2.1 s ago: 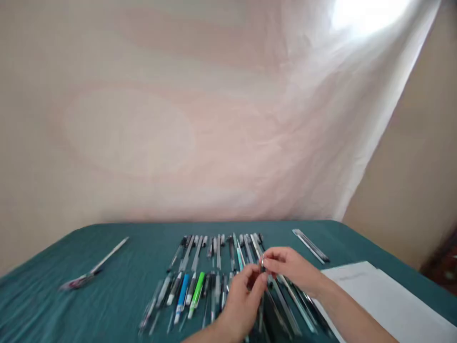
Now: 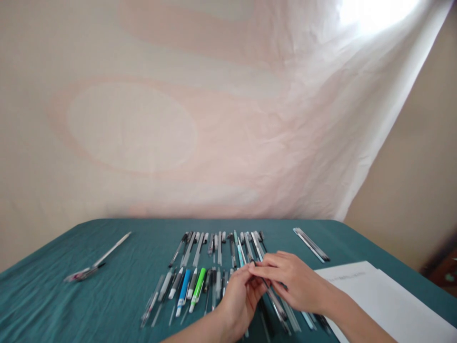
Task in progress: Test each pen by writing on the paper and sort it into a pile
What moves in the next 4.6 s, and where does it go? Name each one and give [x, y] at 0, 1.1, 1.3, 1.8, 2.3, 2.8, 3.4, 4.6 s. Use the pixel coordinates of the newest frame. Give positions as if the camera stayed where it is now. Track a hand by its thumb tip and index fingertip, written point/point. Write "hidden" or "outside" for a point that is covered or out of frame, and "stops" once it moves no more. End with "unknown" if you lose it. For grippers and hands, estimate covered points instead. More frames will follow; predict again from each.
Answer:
clear pen with black grip: hidden [329, 265] [332, 265] [344, 272] stops
left hand: [256, 265]/[259, 266] [297, 341]/[308, 322] [300, 342]/[307, 326] stops
right hand: [272, 279]/[249, 273] [325, 259]/[316, 261] [323, 260]/[316, 260] [320, 267]/[320, 271] [319, 270]/[317, 267] [323, 273]/[327, 280] stops

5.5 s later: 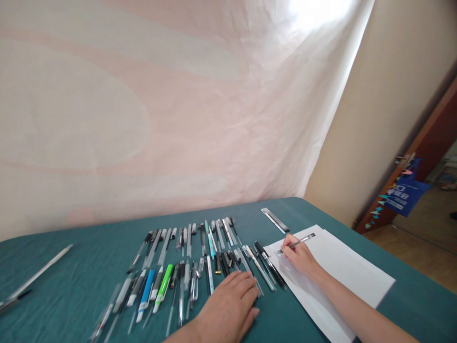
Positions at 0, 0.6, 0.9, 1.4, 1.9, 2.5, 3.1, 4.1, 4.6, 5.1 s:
clear pen with black grip: [296, 242] [298, 242] [300, 237] [241, 217] [238, 217] [254, 249] [267, 278] [255, 283] [249, 290] [249, 291]
clear pen cap with black clip: [231, 222] [231, 222] [231, 222] [231, 222] [232, 222] [225, 251] [218, 254] [224, 262] [229, 266] [230, 265]
left hand: [260, 313]/[267, 296] [259, 314]/[266, 295] [256, 311]/[263, 293] [256, 306]/[256, 292] [257, 301]/[254, 291] [234, 264]/[234, 252] [217, 246]/[224, 256] [222, 251]/[229, 260] [227, 260]/[232, 270] [227, 260]/[231, 271]
right hand: [284, 247]/[287, 252] [285, 245]/[287, 250] [280, 238]/[280, 242] [237, 219]/[237, 216] [235, 216]/[236, 213] [234, 249]/[235, 240] [245, 261]/[234, 252] [239, 273]/[235, 270] [242, 282]/[236, 282] [240, 282]/[233, 283]

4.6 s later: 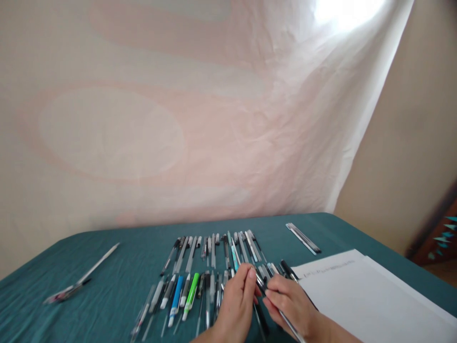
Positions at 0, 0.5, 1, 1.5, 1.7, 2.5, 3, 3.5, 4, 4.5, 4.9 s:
clear pen with black grip: [281, 312] [282, 312] [257, 268] [268, 244] [285, 237] [297, 238] stops
clear pen cap with black clip: [259, 280] [260, 280] [236, 257] [251, 235] [271, 224] [288, 228] stops
left hand: [255, 273]/[260, 286] [255, 274]/[259, 287] [229, 251]/[235, 259] [234, 254]/[231, 248] [247, 268]/[242, 255] [257, 294]/[265, 276] [258, 296]/[267, 279] [249, 292]/[260, 282] [252, 295]/[260, 286] stops
right hand: [272, 301]/[266, 299] [271, 300]/[264, 300] [270, 280]/[263, 275] [280, 256]/[279, 260] [295, 244]/[296, 250] [306, 246]/[310, 250] [305, 245]/[310, 249] [268, 242]/[270, 245] [258, 241]/[260, 241] [257, 248]/[260, 252] [258, 249]/[262, 255]

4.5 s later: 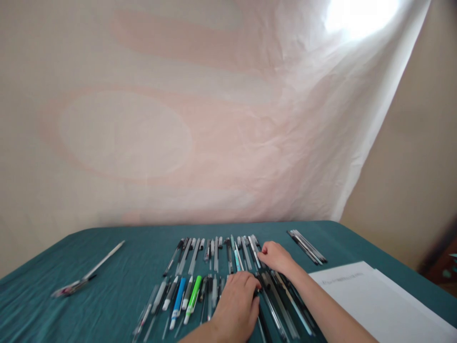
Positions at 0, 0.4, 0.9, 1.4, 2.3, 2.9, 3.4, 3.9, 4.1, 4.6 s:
frosted white pen barrel: [255, 252] [254, 251] [246, 265] [248, 273] [254, 277] [218, 242] [222, 244] [230, 250] [238, 255] [235, 250]
thin black ink refill: [261, 255] [262, 257] [264, 259] [266, 261] [264, 222] [255, 255] [256, 257] [256, 261] hidden hidden
left hand: [254, 301]/[263, 293] [255, 301]/[263, 293] [239, 252]/[245, 254] [245, 258]/[249, 266] [258, 271]/[260, 276] [215, 238]/[216, 242] [217, 241]/[219, 243] [225, 245]/[227, 248] [234, 251]/[237, 256] [231, 249]/[234, 252]
right hand: [260, 253]/[263, 258] [262, 255]/[265, 261] [252, 269]/[256, 274] [262, 253]/[265, 256] [262, 230]/[258, 228] [273, 264]/[278, 277] [275, 264]/[287, 278] [269, 266]/[279, 282] [258, 255]/[256, 255] [262, 244]/[258, 243]

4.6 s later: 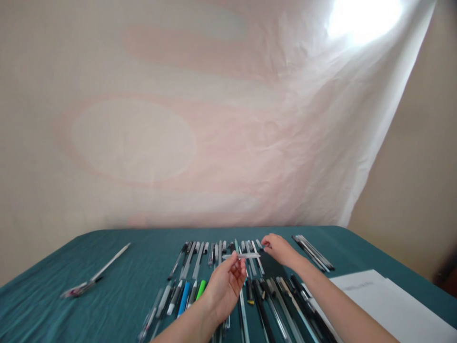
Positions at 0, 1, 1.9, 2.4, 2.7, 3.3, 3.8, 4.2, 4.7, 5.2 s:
frosted white pen barrel: [241, 255] [246, 266] [246, 267] [245, 268] [244, 266] [244, 266] [245, 267] stops
left hand: [236, 254]/[239, 257] [241, 266]/[241, 266] [243, 266]/[242, 266] [243, 267]/[243, 267] [241, 266]/[242, 266] [241, 265]/[242, 265] [242, 267]/[243, 268] stops
right hand: [267, 249]/[263, 248] [276, 270]/[273, 270] [272, 271]/[268, 268] [268, 266]/[266, 264] [266, 268]/[268, 271] [267, 264]/[267, 276] [268, 270]/[273, 281] [268, 275]/[277, 287] [270, 278]/[278, 284] [271, 277]/[275, 282]

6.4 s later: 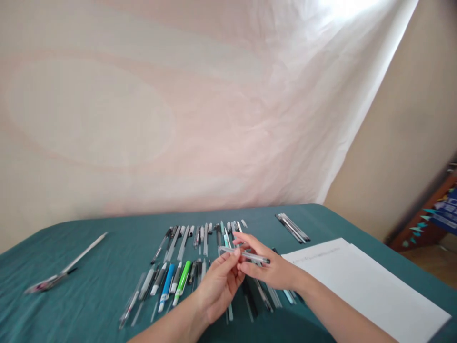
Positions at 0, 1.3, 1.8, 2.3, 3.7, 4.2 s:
frosted white pen barrel: [244, 254] [317, 252] [313, 253] [313, 253] [312, 253] [248, 222]
left hand: [239, 252]/[241, 254] outside/[283, 321] outside/[284, 323] outside/[283, 325] outside/[277, 310] [275, 319]/[274, 309]
right hand: [246, 268]/[236, 236] [299, 252]/[302, 259] [298, 253]/[302, 260] [298, 253]/[302, 260] [295, 244]/[289, 241] [246, 225]/[243, 222]

